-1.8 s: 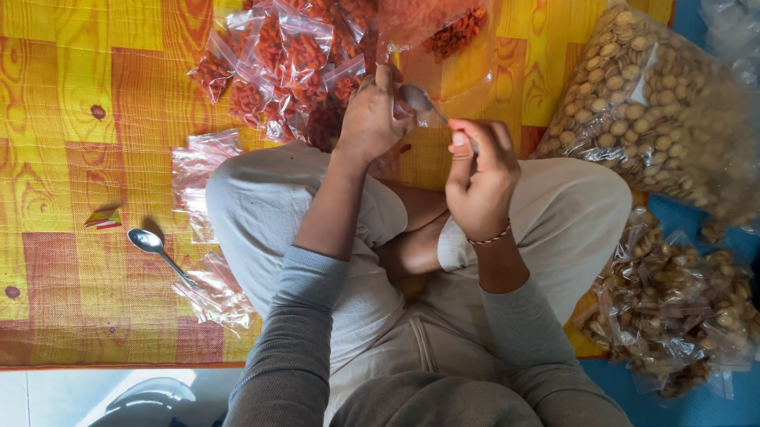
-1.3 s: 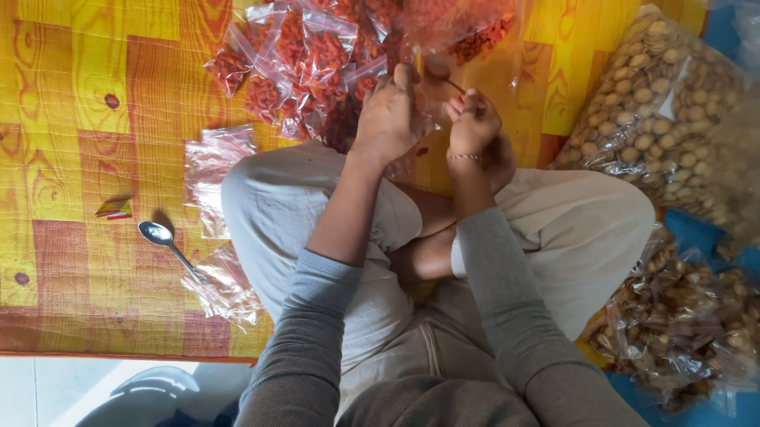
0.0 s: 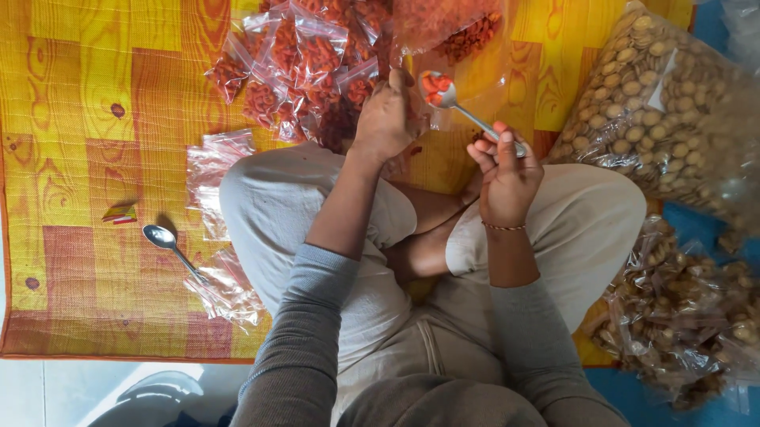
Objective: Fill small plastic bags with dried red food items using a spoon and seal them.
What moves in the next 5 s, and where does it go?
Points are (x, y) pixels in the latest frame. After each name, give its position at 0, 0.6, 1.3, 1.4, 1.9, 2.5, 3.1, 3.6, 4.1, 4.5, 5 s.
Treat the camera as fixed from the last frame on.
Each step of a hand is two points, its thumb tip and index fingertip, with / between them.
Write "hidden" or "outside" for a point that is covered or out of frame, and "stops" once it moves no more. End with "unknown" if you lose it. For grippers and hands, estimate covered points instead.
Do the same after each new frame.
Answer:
metal spoon: (461, 109) (468, 100) (460, 81) (459, 79) (456, 71) (470, 97) (459, 107) (456, 102) (461, 76) (469, 83) (454, 110)
right hand: (508, 135)/(498, 127) (496, 132)/(491, 121) (465, 66)/(461, 62) (467, 69)/(463, 64) (480, 90)/(475, 85) (515, 119)/(507, 113) (496, 131)/(487, 123) (479, 112)/(473, 110) (479, 96)/(476, 92) (499, 111)/(494, 106) (490, 143)/(482, 130)

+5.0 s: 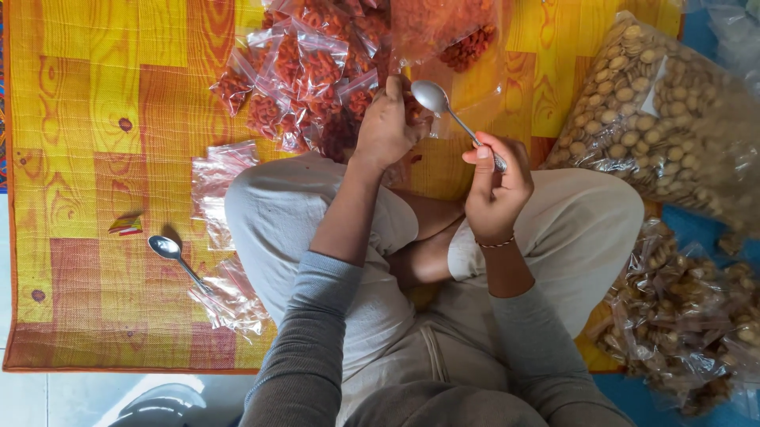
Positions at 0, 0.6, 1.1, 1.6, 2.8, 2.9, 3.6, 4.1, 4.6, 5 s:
metal spoon: (454, 116) (436, 83) stops
small clear zip bag for red snacks: (417, 114) (402, 99) (434, 108) (459, 82) (452, 98) (451, 99) (446, 101) (447, 114) stops
left hand: (425, 122)/(407, 93) (429, 101)/(402, 79) (459, 125)/(436, 70) (451, 117)/(449, 100) (459, 117)/(457, 101) (460, 117)/(456, 102) (450, 99)/(456, 89) (447, 106)/(455, 87) (443, 99)/(448, 91) (447, 105)/(450, 98)
right hand: (489, 147)/(481, 135) (446, 128)/(463, 110) (445, 117)/(446, 121) (500, 69)/(493, 76) (487, 81)/(478, 89) (487, 82)/(477, 90) (470, 91)/(473, 95) (459, 105)/(455, 96) (464, 101)/(464, 90) (459, 99)/(457, 98)

